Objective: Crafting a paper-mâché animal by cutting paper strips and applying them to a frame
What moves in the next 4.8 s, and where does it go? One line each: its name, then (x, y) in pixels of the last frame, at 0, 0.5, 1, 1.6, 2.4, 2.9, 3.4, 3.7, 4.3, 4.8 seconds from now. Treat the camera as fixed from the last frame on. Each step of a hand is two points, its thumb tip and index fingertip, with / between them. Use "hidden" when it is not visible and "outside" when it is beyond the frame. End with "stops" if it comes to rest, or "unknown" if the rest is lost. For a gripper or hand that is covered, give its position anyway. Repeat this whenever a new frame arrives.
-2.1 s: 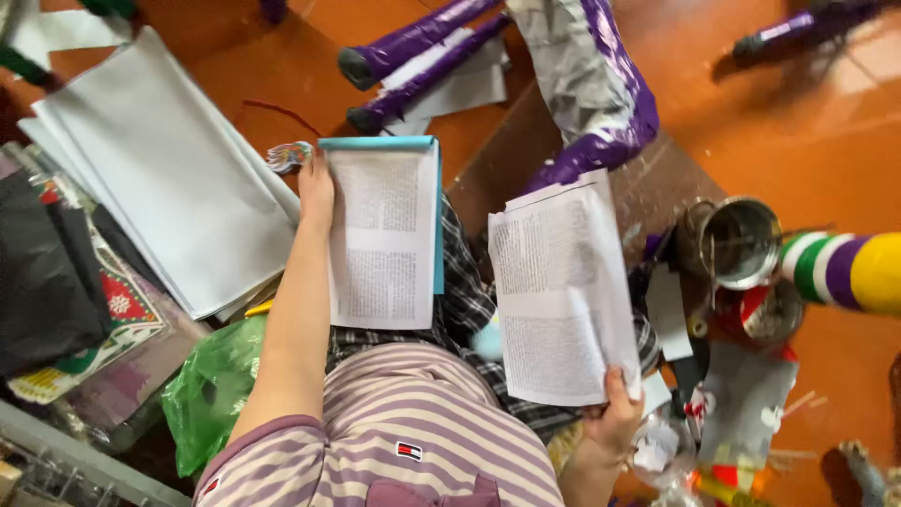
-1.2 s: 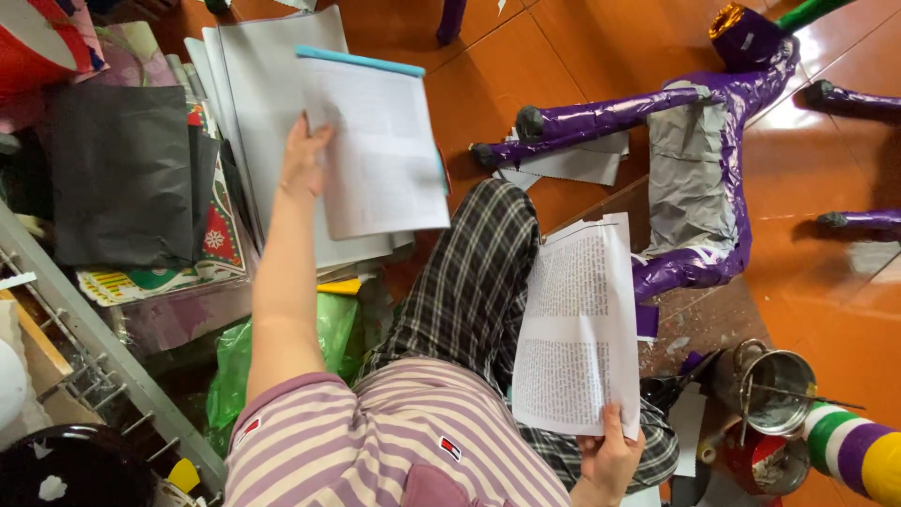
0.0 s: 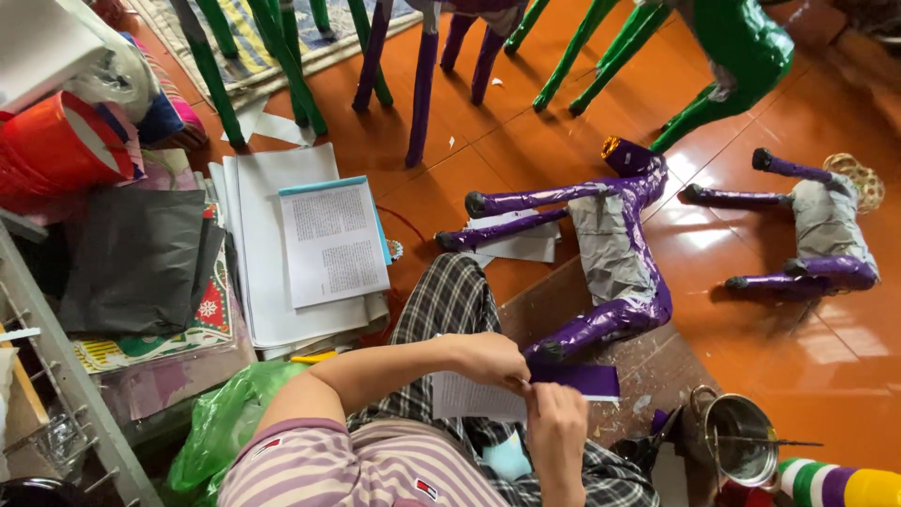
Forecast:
loose printed page: (479, 396) (536, 406) (495, 424) (495, 423) (503, 425) (505, 433) (523, 320) (553, 379) (536, 378) (545, 373)
left hand: (525, 396)/(507, 385) (517, 380)/(519, 382) (519, 391)/(553, 376) (517, 390)/(514, 392) (524, 395)/(509, 384) (529, 390)/(526, 389) (493, 287)/(510, 287) (522, 340)/(539, 334) (515, 357)/(533, 347) (528, 370)/(532, 357)
right hand: (526, 390)/(532, 400) (602, 407)/(583, 414) (508, 400)/(517, 397) (518, 401)/(537, 378) (529, 396)/(529, 410) (552, 391)/(544, 412) (623, 443)/(609, 444) (597, 397)/(594, 399) (566, 384)/(578, 385) (555, 384)/(604, 377)

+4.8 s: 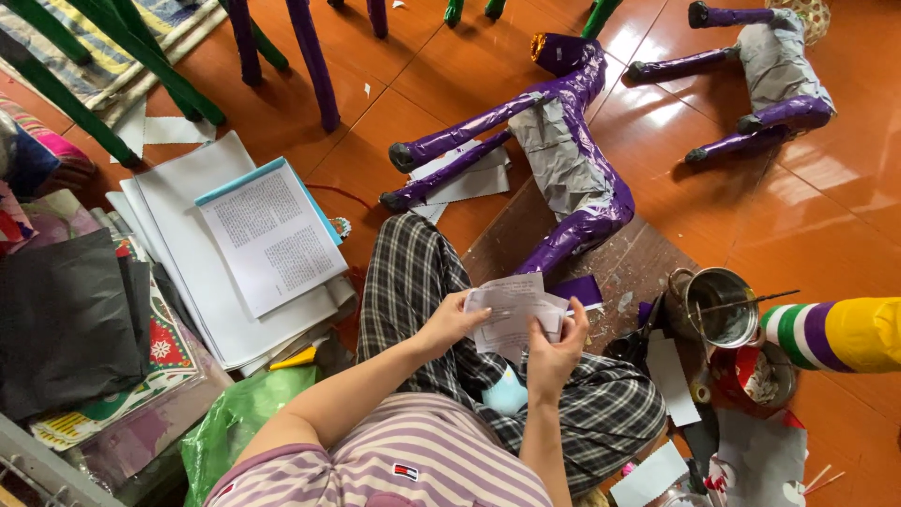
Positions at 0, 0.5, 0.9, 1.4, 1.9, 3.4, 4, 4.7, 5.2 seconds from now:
loose printed page: (515, 313) (505, 289) (495, 297) (500, 295) (495, 302) (438, 226) (431, 227) (464, 259) (521, 281)
purple paper-mâché animal with gold-trimmed neck: (566, 158) (566, 158) (566, 158) (566, 158) (566, 158) (559, 153) (544, 128) (474, 198) (492, 196)
left hand: (498, 315)/(499, 301) (502, 302)/(507, 304) (487, 294)/(495, 284) (484, 287)/(484, 282) (492, 304)/(495, 289) (433, 237)/(437, 228) (435, 234)/(428, 231) (443, 268)/(455, 251) (508, 285)/(513, 275)
right hand: (527, 320)/(572, 300) (497, 320)/(500, 298) (514, 315)/(519, 306) (534, 314)/(525, 306) (500, 320)/(505, 311) (542, 269)/(542, 225) (572, 222)/(605, 193) (568, 316)/(589, 289) (573, 313)/(594, 288)

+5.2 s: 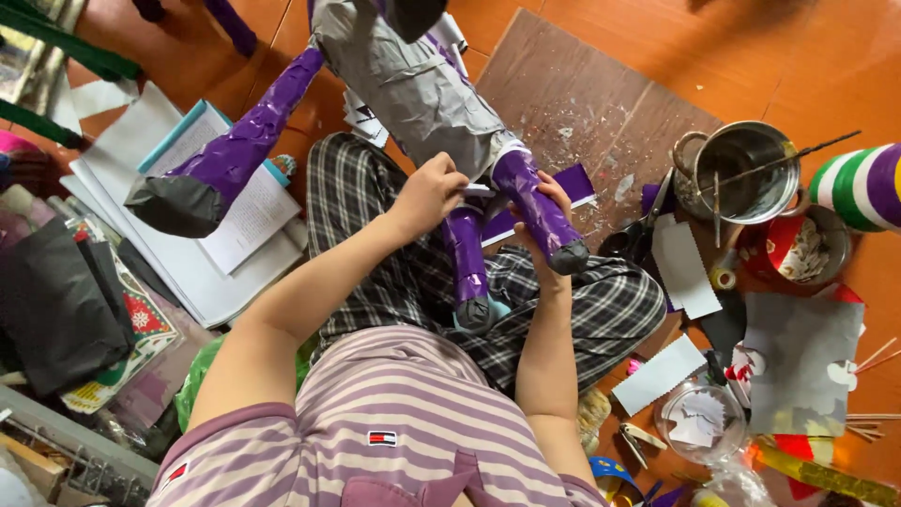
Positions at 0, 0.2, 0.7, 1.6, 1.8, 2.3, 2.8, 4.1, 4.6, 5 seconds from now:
purple paper-mâché animal with gold-trimmed neck: (415, 92) (430, 87) (447, 96) (416, 91) (403, 94) (366, 115) (463, 137) (469, 140) (465, 135) (464, 132)
left hand: (461, 197)/(464, 185) (469, 193)/(479, 176) (489, 208)/(490, 203) (501, 165)/(500, 152) (490, 164)/(510, 131) (266, 66)/(260, 88) (323, 108)/(323, 92) (308, 3)/outside (295, 2)/(298, 5) (296, 3)/outside
right hand: (516, 221)/(544, 186) (511, 228)/(540, 188) (523, 222)/(554, 184) (517, 228)/(542, 194) (510, 233)/(537, 199) (505, 224)/(522, 202) (651, 233)/(653, 196) (644, 234)/(664, 198) (643, 233)/(661, 196) (636, 232)/(651, 198)

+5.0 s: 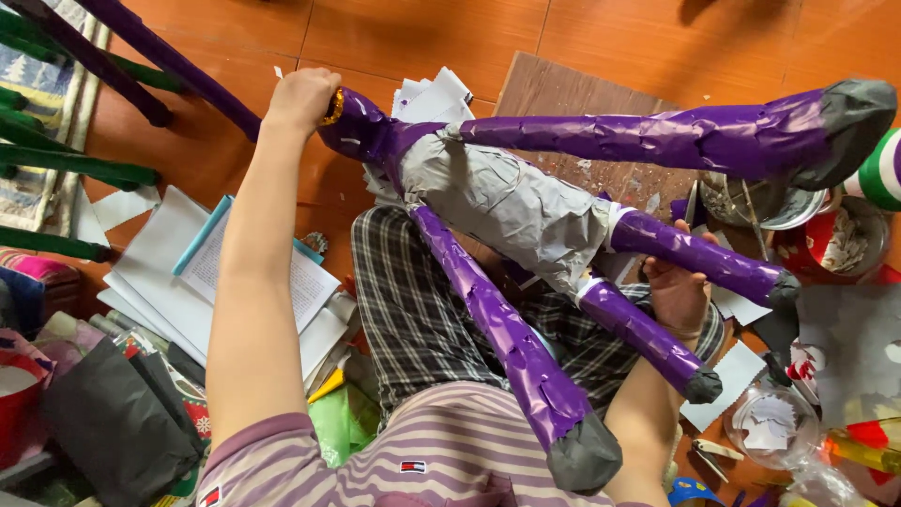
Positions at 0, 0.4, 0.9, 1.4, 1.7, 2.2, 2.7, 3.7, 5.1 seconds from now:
purple paper-mâché animal with gold-trimmed neck: (504, 201) (502, 203) (506, 203) (510, 205) (516, 201) (515, 201) (508, 197) (426, 50) (420, 51)
short purple paper strip with white back: (738, 304) (738, 304) (738, 304) (738, 304) (738, 304) (738, 304) (738, 304) (738, 304) (758, 312)
left hand: (310, 99)/(324, 93) (310, 103)/(327, 88) (340, 98)/(338, 104) (324, 71)/(315, 78) (337, 98)/(343, 100) (334, 93)/(310, 96) (321, 113)/(287, 99) (385, 210)/(365, 195) (517, 291)/(517, 286)
right hand: (699, 276)/(704, 237) (698, 274)/(706, 234) (699, 275)/(707, 234) (697, 276)/(705, 235) (701, 271)/(709, 229) (699, 267)/(709, 227) (690, 267)/(699, 223) (494, 234)/(513, 194) (721, 276)/(738, 257)

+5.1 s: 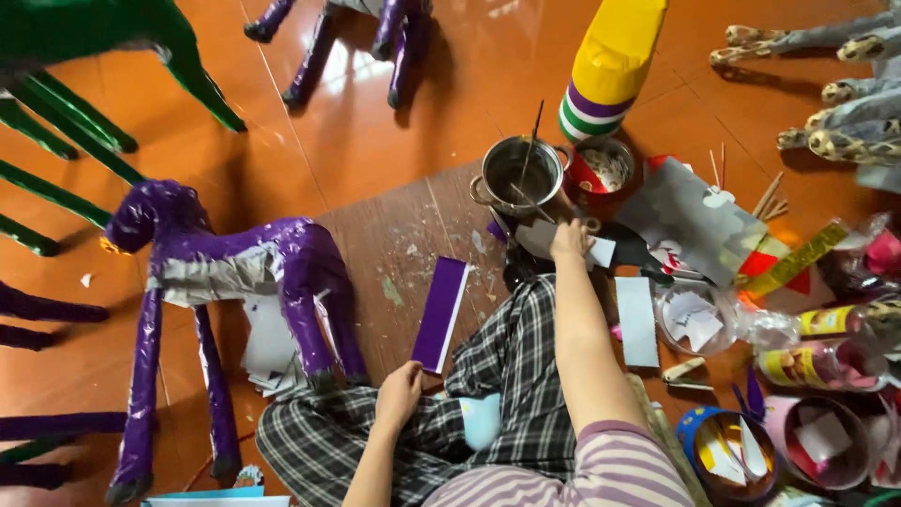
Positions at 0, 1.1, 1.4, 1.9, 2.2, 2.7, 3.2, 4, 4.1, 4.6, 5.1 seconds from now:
short purple paper strip with white back: (588, 248) (483, 255) (419, 338) (402, 306) (395, 310) (397, 310) (389, 307) (385, 313) (384, 311) (384, 313) (391, 310)
short wooden glue stick: (532, 203) hidden hidden (509, 184) (509, 190) (492, 200) (462, 216) (455, 257) (451, 289) (379, 300) (419, 364)
left hand: (421, 373)/(422, 369) (417, 352)/(409, 329) (425, 343)/(420, 322) (410, 330)/(407, 328) (405, 327)/(401, 325) (404, 325)/(404, 329) (408, 328)/(406, 326) (408, 327)/(404, 323) (407, 327)/(403, 325) (402, 321)/(409, 327) (410, 332)/(414, 331)
right hand: (560, 240)/(560, 220) (512, 253)/(518, 261) (425, 328)/(425, 323) (497, 196)/(502, 197) (524, 205)/(524, 205) (503, 228)/(501, 223) (481, 241)/(474, 245) (469, 292)/(469, 282) (455, 324)/(447, 310) (413, 319)/(402, 309) (453, 387)/(441, 376)

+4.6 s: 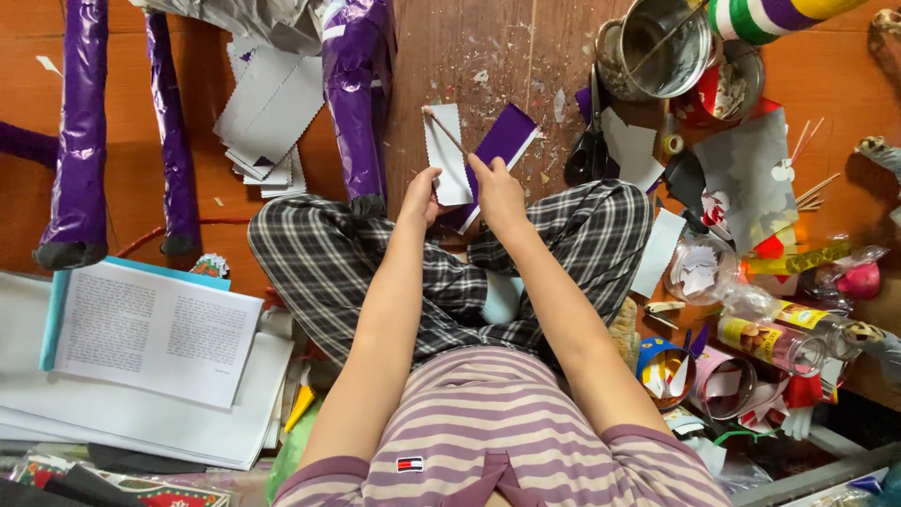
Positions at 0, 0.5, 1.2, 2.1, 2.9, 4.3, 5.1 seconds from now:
purple paper-mâché animal with gold-trimmed neck: (246, 14) (246, 14) (246, 14) (246, 14) (246, 14) outside outside
short purple paper strip with white back: (446, 154) (444, 151) (446, 157) (447, 156) (499, 206) (538, 392) (587, 231)
short wooden glue stick: (450, 137) (465, 228) (457, 139) (535, 141) (680, 106) stops
left hand: (444, 166)/(439, 173) (437, 179)/(437, 178) (440, 183)/(437, 178) (438, 183)/(435, 177) (477, 199)/(475, 191) (463, 116)/(407, 71) (507, 209)/(447, 118)
right hand: (481, 177)/(471, 160) (498, 266)/(486, 249) (483, 179)/(468, 160) (522, 171)/(509, 145) (509, 242)/(513, 245) (551, 377)/(542, 372) (621, 177)/(630, 188)

